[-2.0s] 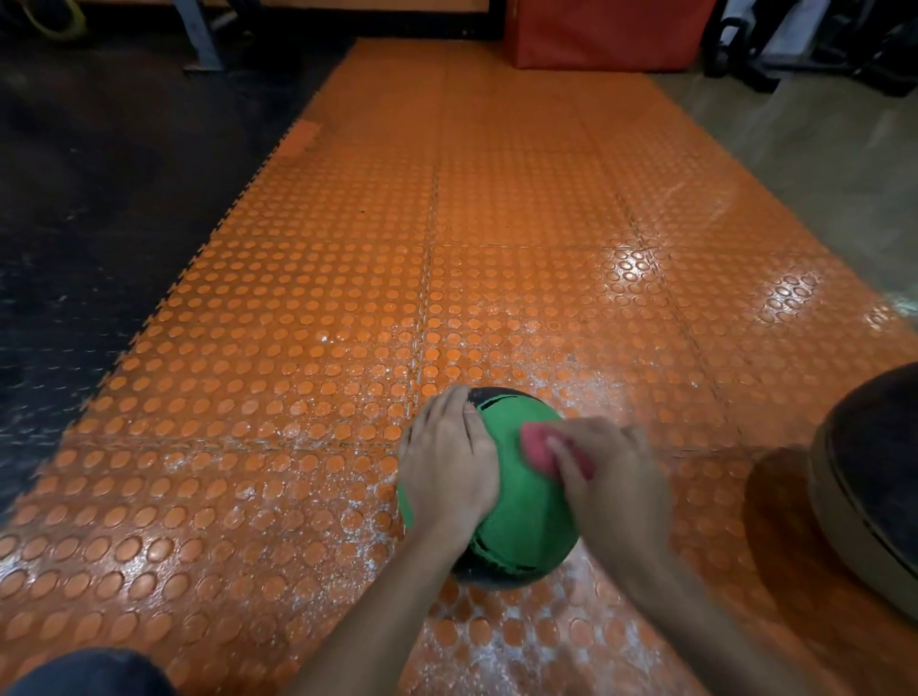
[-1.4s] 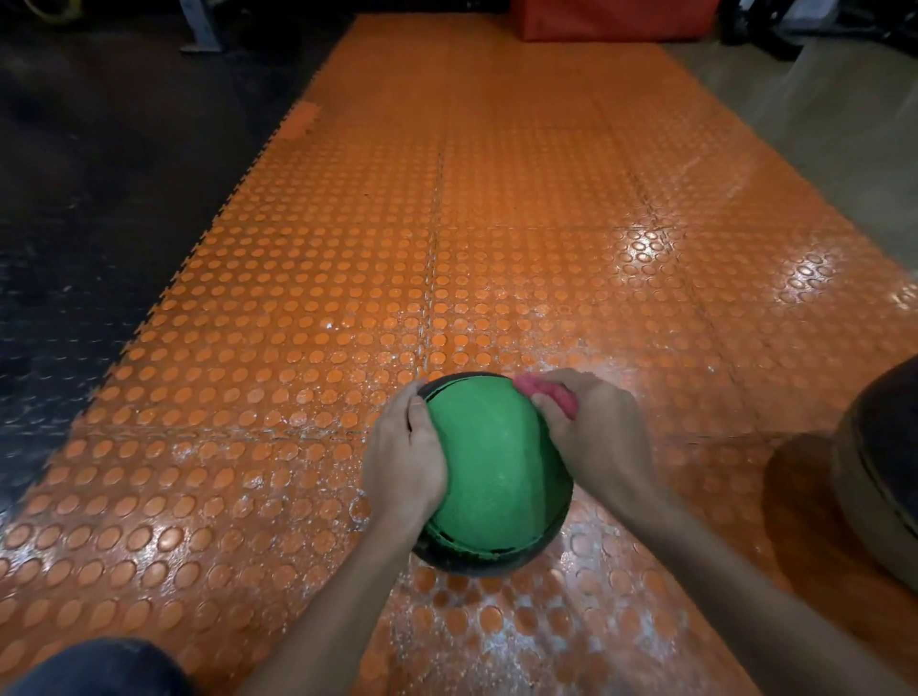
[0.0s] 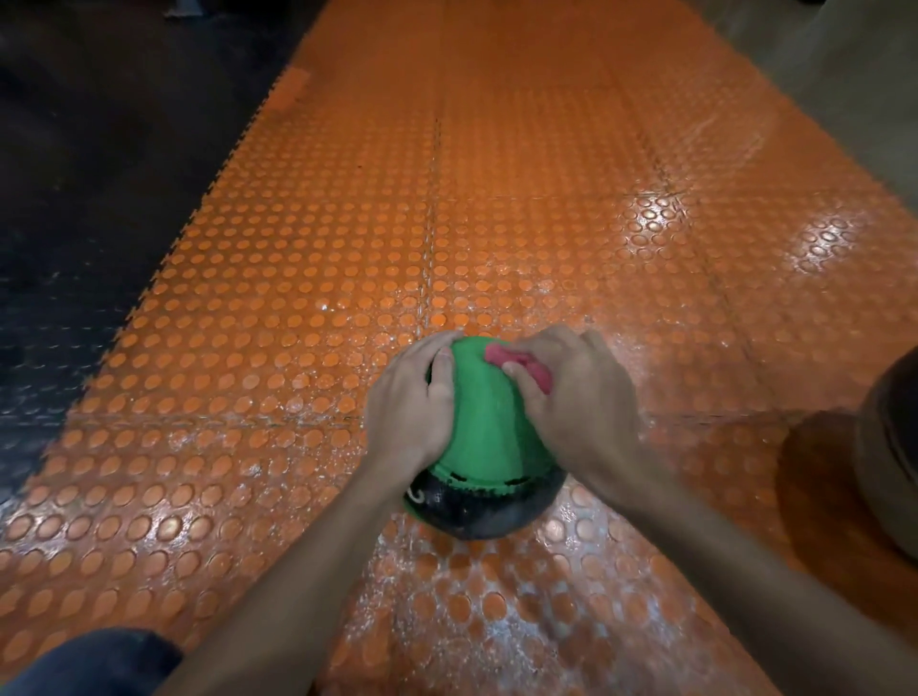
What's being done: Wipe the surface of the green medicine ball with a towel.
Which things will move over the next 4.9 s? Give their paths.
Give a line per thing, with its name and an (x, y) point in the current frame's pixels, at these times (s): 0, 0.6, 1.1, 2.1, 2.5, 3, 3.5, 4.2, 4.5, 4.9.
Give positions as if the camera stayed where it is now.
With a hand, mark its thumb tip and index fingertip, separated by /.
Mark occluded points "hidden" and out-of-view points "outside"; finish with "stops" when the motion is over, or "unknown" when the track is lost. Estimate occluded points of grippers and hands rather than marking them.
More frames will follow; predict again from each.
green and black medicine ball: (480, 438) (471, 431) (453, 441) (438, 448) (437, 458) (453, 480) (460, 478) (472, 465) (475, 463) (482, 470)
pink towel: (519, 367) (505, 443) (506, 491) (528, 385) (516, 384) (539, 393) (511, 395) (484, 433) (469, 426) (506, 371)
left hand: (445, 343)/(457, 320) (431, 332)/(452, 315) (389, 355)/(420, 338) (412, 375)/(402, 337) (407, 396)/(398, 355) (373, 411)/(376, 378) (396, 401)/(393, 371) (434, 368)/(443, 341) (422, 362)/(441, 341) (433, 367)/(452, 343)
right hand: (500, 354)/(493, 336) (469, 445)/(458, 431) (435, 567)/(419, 547) (497, 354)/(497, 357) (493, 371)/(496, 373) (513, 375)/(508, 376) (491, 381)/(488, 377) (472, 419)/(476, 419) (451, 450)/(448, 435) (492, 359)/(483, 352)

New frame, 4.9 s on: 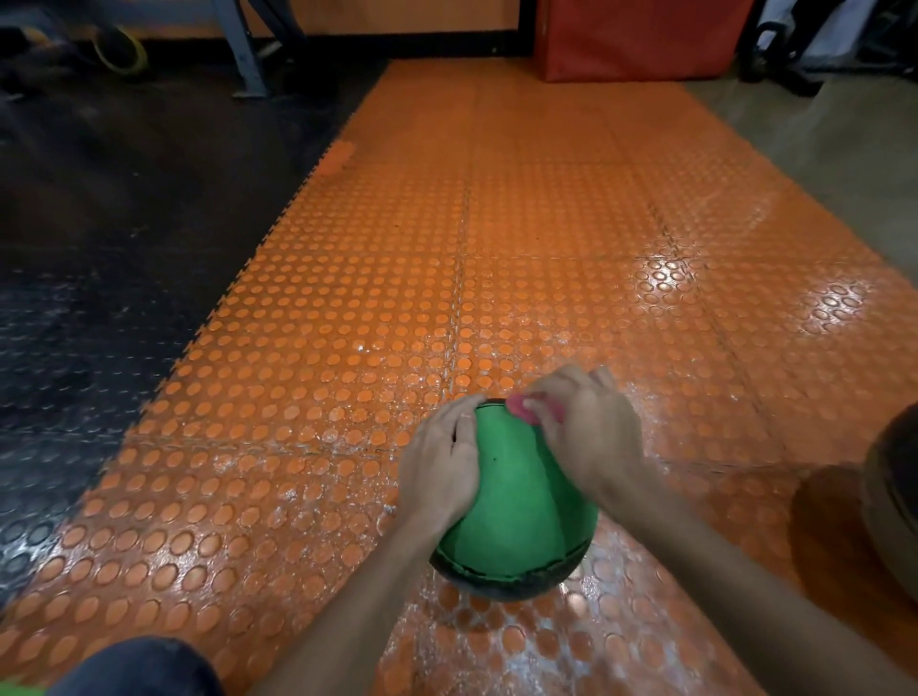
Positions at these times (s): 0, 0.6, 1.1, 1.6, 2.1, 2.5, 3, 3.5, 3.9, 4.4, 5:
green and black medicine ball: (508, 499) (496, 499) (508, 491) (491, 479) (509, 475) (506, 474) (506, 472) (508, 468) (500, 465) (496, 476) (498, 519)
pink towel: (532, 409) (609, 494) (623, 488) (577, 466) (568, 392) (537, 408) (547, 460) (537, 475) (533, 468) (570, 430) (548, 512)
left hand: (468, 402)/(483, 383) (443, 418)/(454, 392) (544, 426)/(551, 395) (482, 397)/(459, 363) (500, 377)/(491, 360) (497, 375)/(487, 360) (489, 371)/(486, 358) (488, 365)/(491, 360) (473, 365)/(484, 366) (472, 378)/(463, 368) (460, 410)/(452, 396)
right hand: (520, 397)/(512, 392) (594, 431)/(585, 439) (607, 421)/(599, 419) (556, 411)/(549, 405) (557, 374)/(554, 361) (533, 422)/(529, 415) (534, 450)/(525, 438) (534, 489)/(524, 471) (528, 480)/(514, 462) (555, 410)/(552, 400) (531, 516)/(521, 494)

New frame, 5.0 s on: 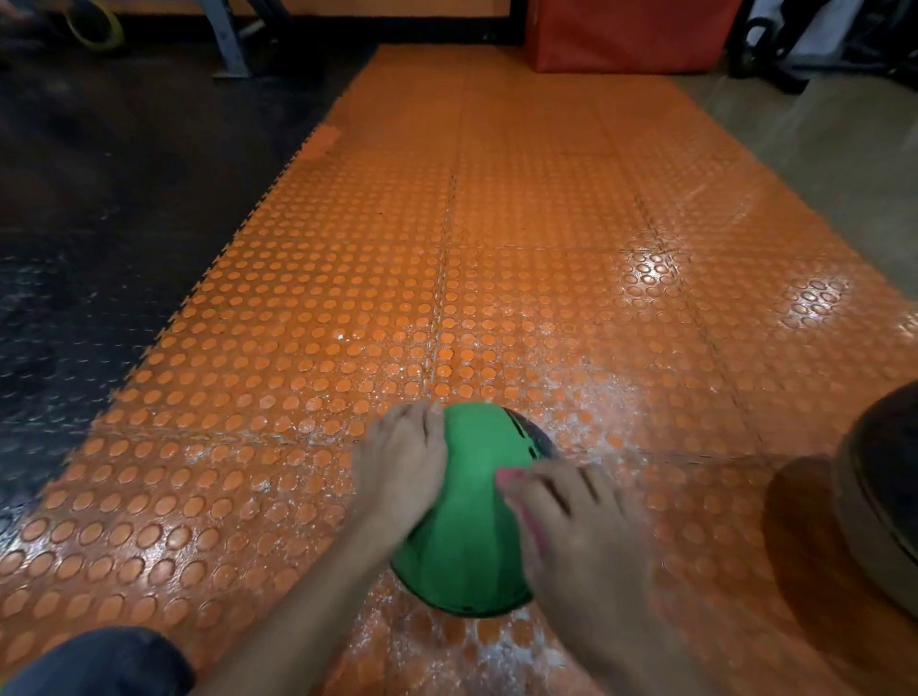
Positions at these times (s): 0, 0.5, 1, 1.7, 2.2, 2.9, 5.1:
green and black medicine ball: (473, 509) (477, 547) (466, 554) (442, 502) (454, 530) (456, 527) (438, 523)
pink towel: (522, 502) (518, 499) (487, 501) (504, 426) (471, 430) (550, 469) (468, 463)
left hand: (436, 399)/(429, 386) (448, 442)/(462, 412) (447, 450)/(472, 427) (406, 415)/(386, 395) (452, 453)/(453, 406) (457, 435)/(448, 393) (429, 405)/(447, 400)
right hand: (504, 506)/(495, 484) (501, 491)/(495, 479) (491, 526)/(470, 514) (481, 415)/(474, 406) (445, 415)/(437, 407) (495, 403)/(490, 420) (453, 449)/(442, 444)

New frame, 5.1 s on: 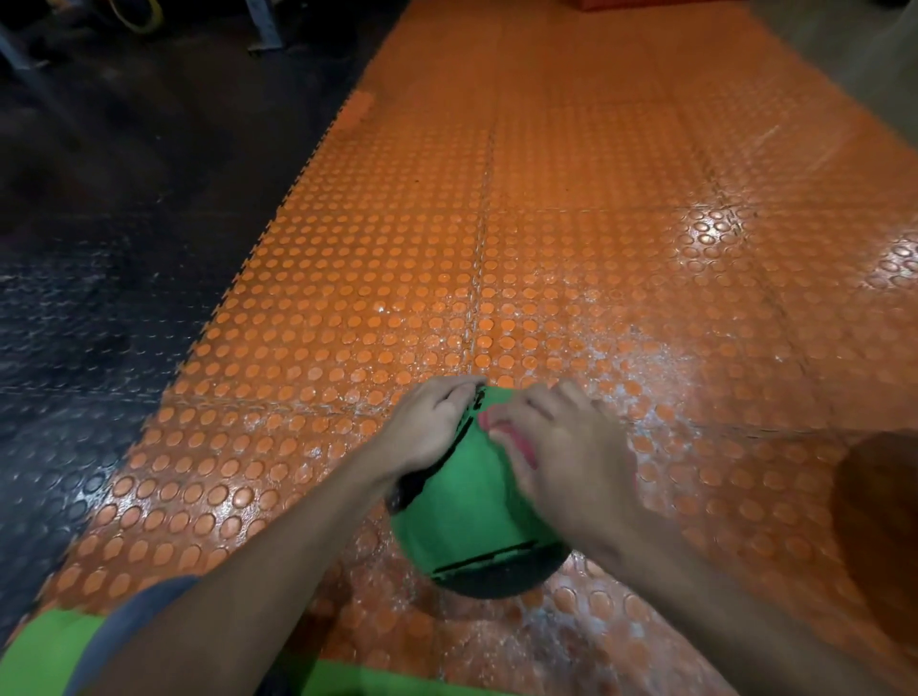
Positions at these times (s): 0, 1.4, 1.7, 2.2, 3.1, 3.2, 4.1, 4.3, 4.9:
green and black medicine ball: (480, 492) (554, 421) (552, 418) (546, 362) (489, 376) (482, 378) (455, 391) (453, 390) (457, 398)
pink towel: (511, 435) (608, 326) (591, 390) (584, 367) (623, 433) (609, 430) (543, 347) (510, 367) (529, 350)
left hand: (470, 377)/(488, 371) (511, 328)/(519, 350) (512, 318)/(524, 352) (512, 278)/(528, 272) unknown
right hand: (495, 421)/(484, 416) (589, 318)/(589, 324) (586, 379)/(579, 377) (564, 378)/(557, 375) (625, 384)/(623, 383) (614, 376)/(610, 372) (532, 333)/(528, 338) (505, 349)/(500, 347) (515, 314)/(514, 322)

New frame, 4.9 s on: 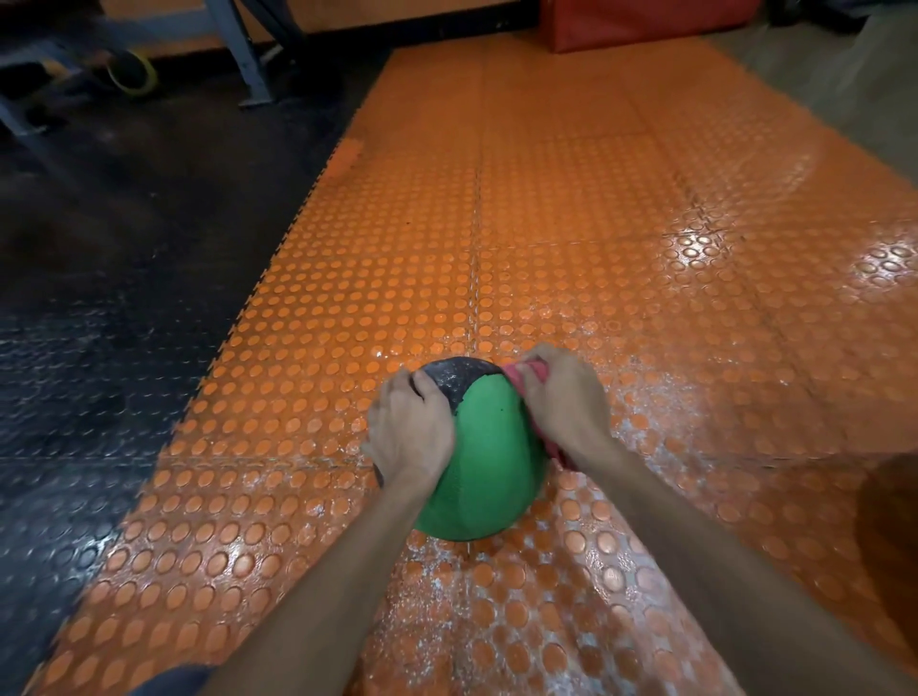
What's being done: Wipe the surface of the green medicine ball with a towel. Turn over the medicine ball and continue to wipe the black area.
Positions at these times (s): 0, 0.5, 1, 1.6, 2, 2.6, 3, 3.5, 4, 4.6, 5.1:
green and black medicine ball: (462, 448) (460, 452) (459, 439) (476, 490) (486, 495) (500, 525) (503, 490) (493, 471) (466, 479) stops
pink towel: (532, 395) (565, 455) (570, 451) (655, 476) (687, 482) (663, 496) (580, 425) (567, 460) (538, 397) (560, 502) (524, 399)
left hand: (415, 368)/(416, 375) (415, 370)/(418, 380) (417, 356)/(401, 355) (441, 423)/(419, 362) (445, 417)/(428, 391) (517, 495)/(500, 426) (523, 425)/(500, 377) (502, 394)/(493, 370) (446, 417)/(437, 388) (462, 390)/(439, 369) (458, 401)/(434, 374)
right hand: (515, 359)/(515, 366) (549, 394)/(538, 402) (557, 421)/(555, 413) (660, 400)/(655, 398) (685, 428)/(681, 414) (681, 418)/(666, 440) (553, 405)/(543, 387) (550, 446)/(541, 429) (510, 378)/(501, 367) (534, 487)/(523, 460) (498, 384)/(492, 378)

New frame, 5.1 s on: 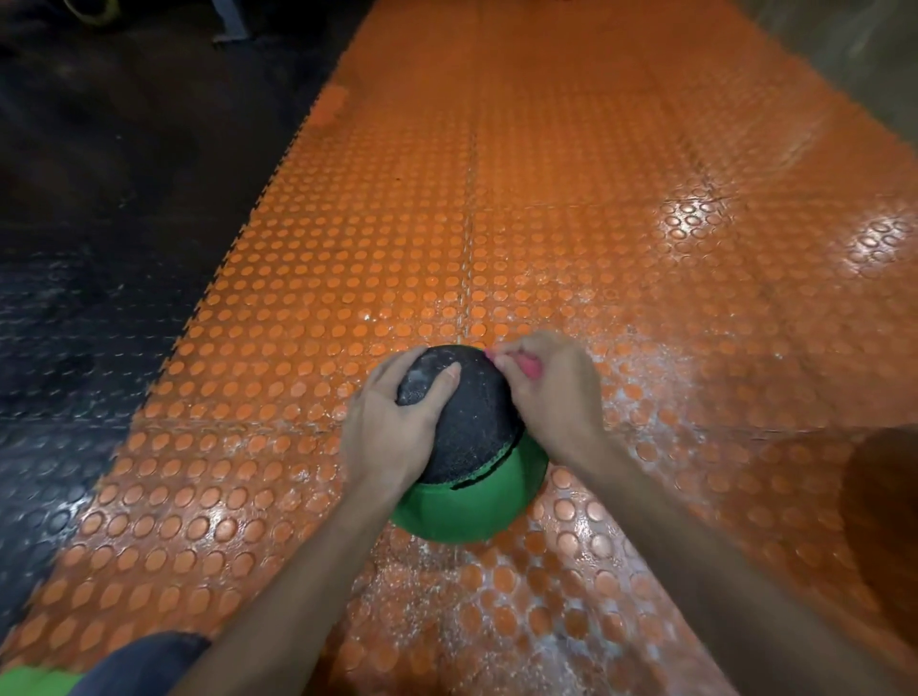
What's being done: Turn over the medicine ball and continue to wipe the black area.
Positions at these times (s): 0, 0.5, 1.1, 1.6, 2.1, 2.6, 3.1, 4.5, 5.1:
pink towel: (522, 366) (518, 351) (564, 437) (613, 447) (593, 428) (568, 445) (546, 441) (530, 460) (525, 461)
left hand: (454, 366)/(427, 338) (462, 376)/(435, 343) (463, 363)/(436, 335) (465, 367)/(435, 337) (483, 370)/(451, 336) (471, 379)/(438, 346) (457, 357)/(430, 335) (447, 355)/(443, 337) (458, 348)/(451, 331)
right hand: (496, 350)/(489, 343) (492, 329)/(486, 331) (545, 389)/(551, 365) (606, 357)/(615, 402) (592, 357)/(569, 371) (544, 354)/(530, 343) (501, 342)/(490, 331) (509, 393)/(505, 383) (504, 394)/(498, 395)

